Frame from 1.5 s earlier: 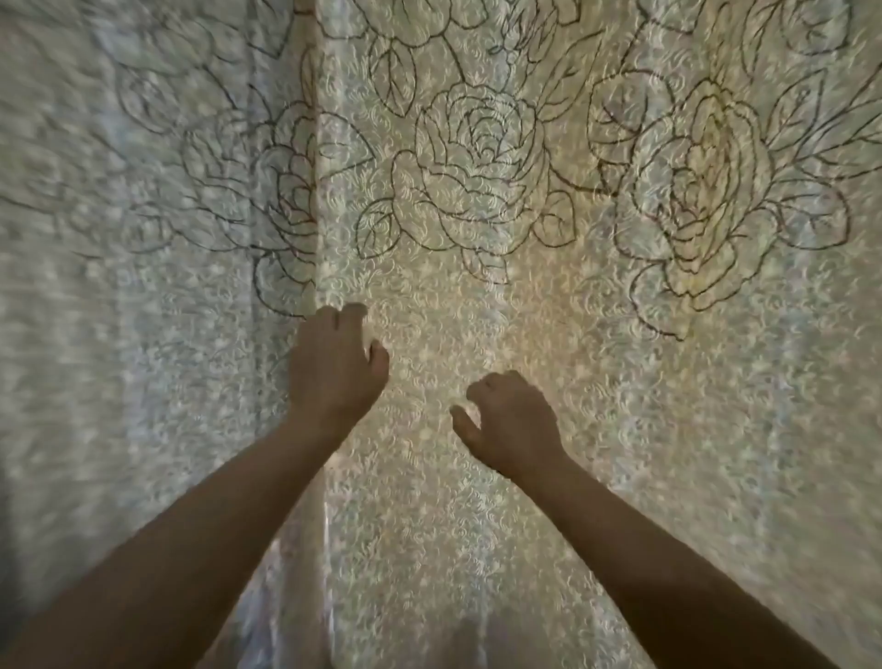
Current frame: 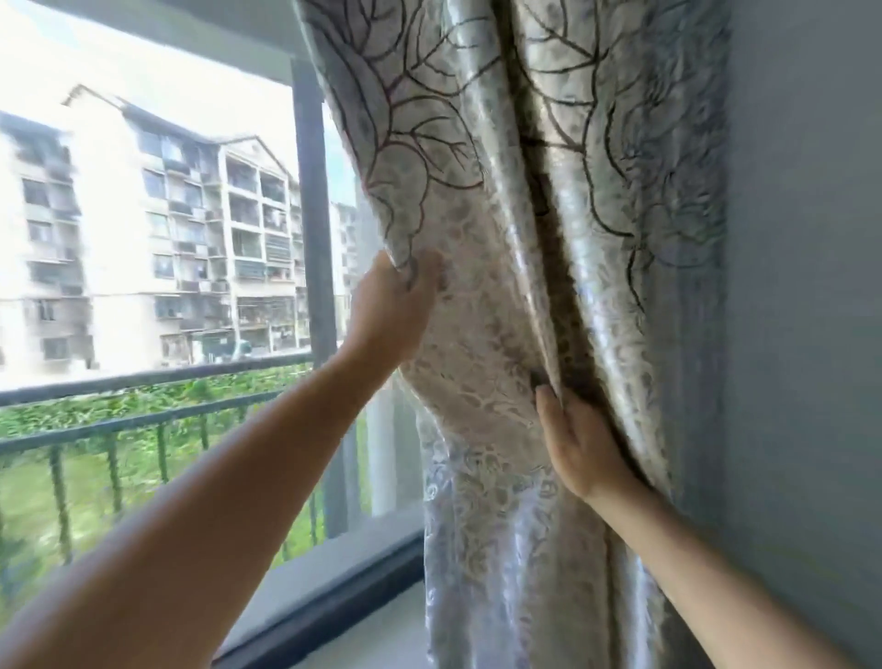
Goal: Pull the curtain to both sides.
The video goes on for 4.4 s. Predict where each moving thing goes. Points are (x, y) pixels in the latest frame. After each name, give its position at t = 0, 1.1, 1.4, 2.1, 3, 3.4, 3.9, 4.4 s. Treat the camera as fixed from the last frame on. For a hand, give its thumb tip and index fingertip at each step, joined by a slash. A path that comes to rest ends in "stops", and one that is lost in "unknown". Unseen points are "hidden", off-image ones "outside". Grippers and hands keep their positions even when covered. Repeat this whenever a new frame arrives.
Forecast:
floral silver curtain: (531, 331) (673, 273) (688, 271) (693, 279) (734, 252) (710, 257) (696, 266) (697, 298)
left hand: (426, 242)/(425, 265) (670, 264)/(643, 268) (684, 257)/(658, 261) (677, 270)/(664, 271) (716, 246)/(697, 248) (699, 242)/(690, 232) (680, 251)/(656, 236) (624, 299)/(622, 261)
right hand: (529, 385)/(542, 423) (720, 334)/(713, 346) (731, 319)/(724, 318) (735, 233)/(747, 235) (794, 245)/(790, 246) (744, 253)/(749, 261) (723, 256)/(728, 262) (687, 294)/(676, 279)

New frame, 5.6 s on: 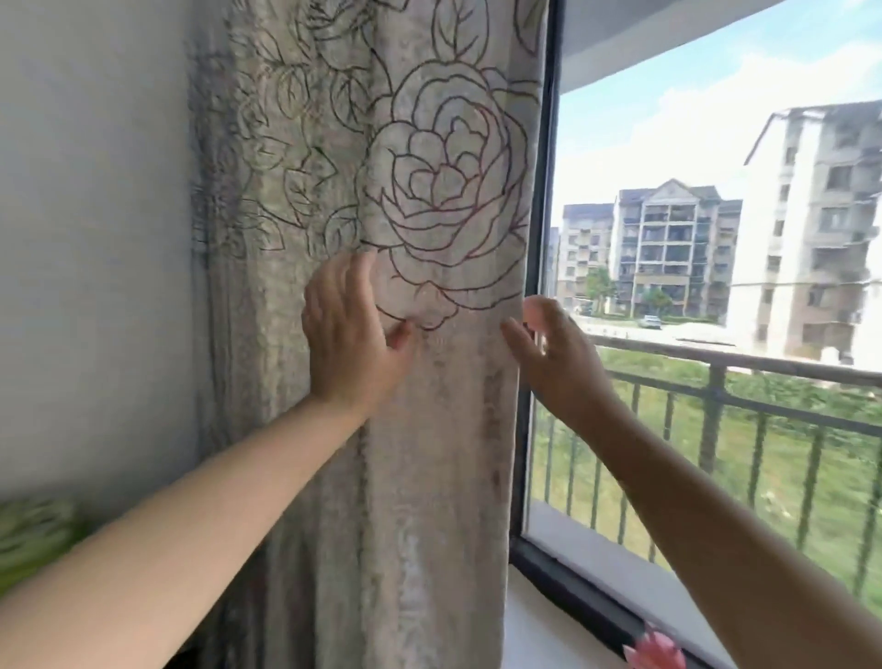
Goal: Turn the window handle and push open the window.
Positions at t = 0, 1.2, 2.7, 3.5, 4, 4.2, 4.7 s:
floral silver curtain: (379, 317) (239, 236) (188, 240) (208, 259) (197, 229) (180, 222) (199, 247)
left hand: (410, 321)/(370, 255) (228, 249)/(223, 257) (165, 255)/(164, 261) (209, 223)/(204, 237) (183, 219)/(181, 229) (164, 218)/(160, 229) (190, 230)/(187, 237)
right hand: (497, 319)/(508, 308) (284, 246)/(289, 250) (208, 256)/(212, 258) (244, 225)/(247, 228) (224, 217)/(228, 218) (206, 217)/(211, 213) (231, 234)/(230, 236)

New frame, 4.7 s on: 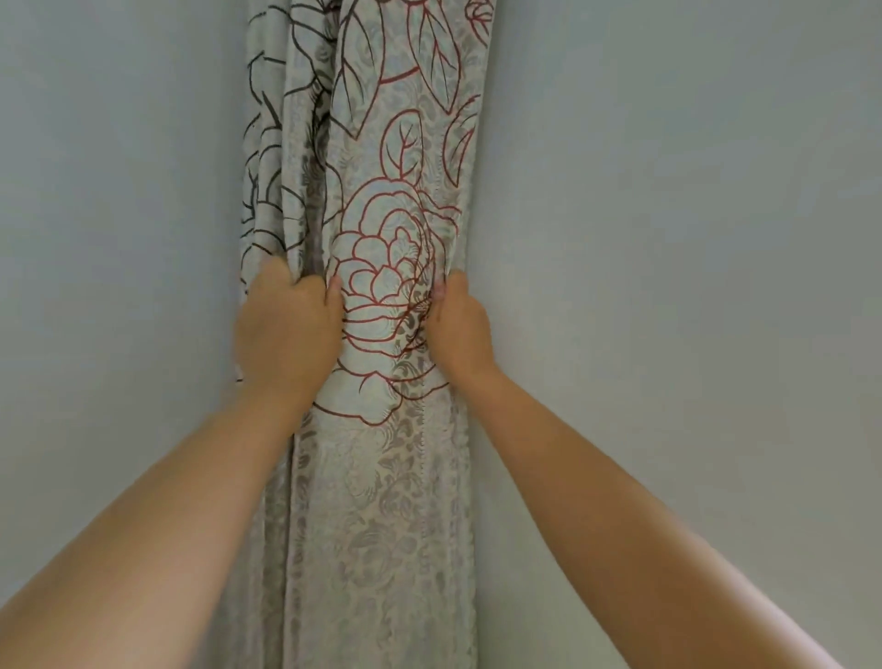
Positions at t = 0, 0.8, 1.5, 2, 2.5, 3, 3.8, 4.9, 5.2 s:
floral silver curtain: (365, 331) (727, 400) hidden hidden hidden hidden hidden hidden hidden
left hand: (329, 277)/(308, 303) outside unknown
right hand: (439, 284)/(431, 291) outside unknown

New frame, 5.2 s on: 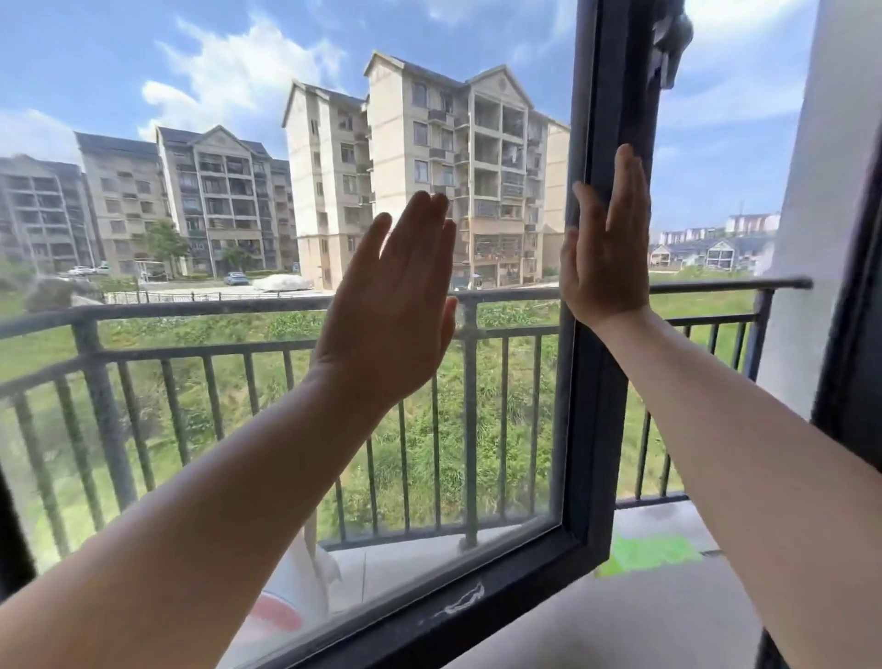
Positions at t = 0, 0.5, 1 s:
black-framed casement window: (331, 310) (293, 310) (269, 300)
left hand: (469, 291)/(454, 208) (438, 289)/(434, 222) (415, 283)/(409, 227)
right hand: (585, 220)/(581, 183) (496, 227)/(496, 207) (466, 234)/(469, 219)

